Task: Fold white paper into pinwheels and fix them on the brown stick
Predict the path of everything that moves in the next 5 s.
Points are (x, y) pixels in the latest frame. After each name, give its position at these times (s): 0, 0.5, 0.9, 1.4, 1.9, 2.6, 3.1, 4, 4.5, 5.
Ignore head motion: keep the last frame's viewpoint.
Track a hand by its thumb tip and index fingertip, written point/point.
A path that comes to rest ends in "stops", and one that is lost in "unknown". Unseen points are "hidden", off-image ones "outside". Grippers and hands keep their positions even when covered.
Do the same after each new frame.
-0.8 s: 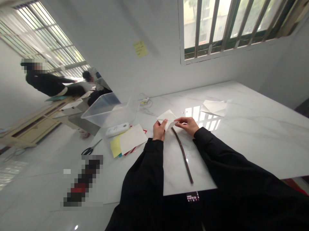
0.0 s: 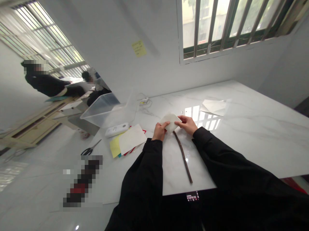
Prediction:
folded white paper pinwheel: (170, 122) (171, 122) (171, 122) (173, 122) (180, 116) (178, 117) (180, 115) (175, 122) (169, 118) (168, 118)
left hand: (171, 121)/(170, 118) (171, 119)/(171, 118) (172, 121)/(171, 119) (174, 122)/(172, 121) (177, 124)/(173, 124) (179, 124)/(176, 128) (177, 121)/(178, 128) (176, 123)/(174, 123) (169, 119)/(168, 120) (168, 118)/(167, 119)
right hand: (174, 123)/(174, 119) (174, 123)/(175, 126) (173, 124)/(174, 125) (172, 125)/(174, 125) (179, 117)/(180, 117) (177, 119)/(178, 120) (180, 116)/(181, 116) (174, 124)/(175, 124) (175, 121)/(178, 126) (176, 119)/(178, 124)

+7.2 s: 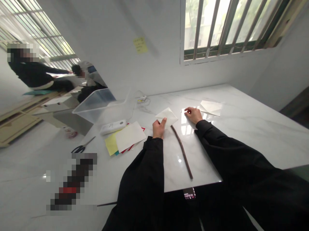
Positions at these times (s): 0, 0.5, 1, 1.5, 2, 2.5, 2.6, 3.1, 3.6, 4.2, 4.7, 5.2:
folded white paper pinwheel: (167, 117) (167, 118) (169, 120) (170, 120) (176, 120) stops
small metal pin: hidden (184, 109) (185, 114) (187, 118) (184, 116) (180, 122) (180, 122) (179, 122) (179, 122) (180, 120) (179, 121) (179, 122)
left hand: (167, 117)/(165, 118) (167, 117)/(166, 119) (169, 119)/(168, 121) (170, 119)/(169, 121) (175, 120)/(174, 121) (178, 120)/(177, 122) stops
right hand: (186, 113)/(184, 111) (186, 111)/(185, 109) (186, 113)/(186, 114) (186, 118)/(188, 120) (184, 116)/(185, 116) (180, 122)/(180, 122) (180, 121)/(180, 122) (180, 122)/(180, 122) (179, 122)/(180, 122) (182, 119)/(181, 121) (180, 121)/(180, 122) (179, 122)/(180, 122)

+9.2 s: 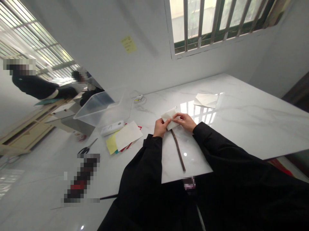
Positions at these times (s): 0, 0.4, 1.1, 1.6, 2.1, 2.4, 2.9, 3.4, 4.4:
right hand: (172, 119)/(173, 120) (173, 119)/(174, 120) (173, 119)/(174, 120) (173, 119)/(174, 120) (173, 118)/(174, 119) (172, 118)/(175, 118) (173, 117)/(176, 106) (172, 118)/(173, 115) (173, 118)/(173, 116)

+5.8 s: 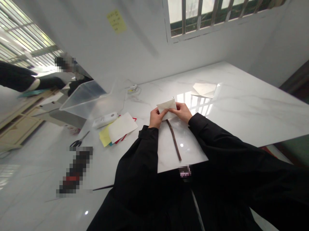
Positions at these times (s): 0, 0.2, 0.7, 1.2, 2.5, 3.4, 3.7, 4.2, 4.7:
folded white paper pinwheel: (167, 108) (167, 108) (167, 109) (166, 109) (172, 101) (167, 109) (169, 110) (171, 108) (172, 107)
brown stick: (175, 139) (175, 139) (175, 139) (175, 139) (175, 139) (156, 142) (156, 139) stops
left hand: (169, 109)/(167, 107) (169, 109)/(167, 107) (168, 109)/(166, 106) (167, 109)/(165, 106) (159, 108)/(156, 107) (165, 107)/(163, 104) (165, 107)/(163, 105) (168, 110)/(166, 107) (169, 111)/(168, 107)
right hand: (168, 109)/(167, 107) (168, 109)/(167, 107) (168, 109)/(167, 107) (167, 109)/(168, 107) (174, 102)/(174, 100) (169, 109)/(168, 106) (168, 111)/(169, 110) (170, 106)/(171, 106) (170, 106)/(172, 106)

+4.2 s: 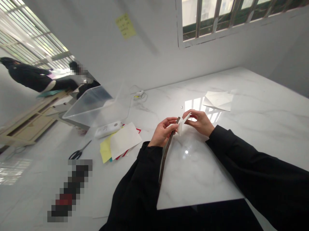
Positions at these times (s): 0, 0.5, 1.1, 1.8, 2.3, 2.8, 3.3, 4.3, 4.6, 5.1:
folded white paper pinwheel: (183, 123) (184, 121) (181, 120) (187, 116) (186, 117) (180, 112) (179, 113) (183, 111) stops
small metal pin: hidden hidden (181, 120) hidden hidden (181, 112) (180, 113) (183, 111) stops
left hand: (180, 126)/(177, 120) (181, 126)/(179, 121) (181, 127)/(178, 123) (183, 129)/(181, 121) (184, 128)/(180, 124) (178, 124)/(174, 118) (177, 124)/(171, 119) (179, 127)/(176, 120) stops
right hand: (182, 121)/(183, 120) (182, 121)/(184, 120) (182, 120)/(182, 117) (187, 116)/(189, 111) (188, 117)/(190, 112) (191, 109)/(192, 108) (194, 108)/(195, 122) (193, 109)/(190, 123) (195, 107)/(192, 107) (195, 107)/(195, 122)

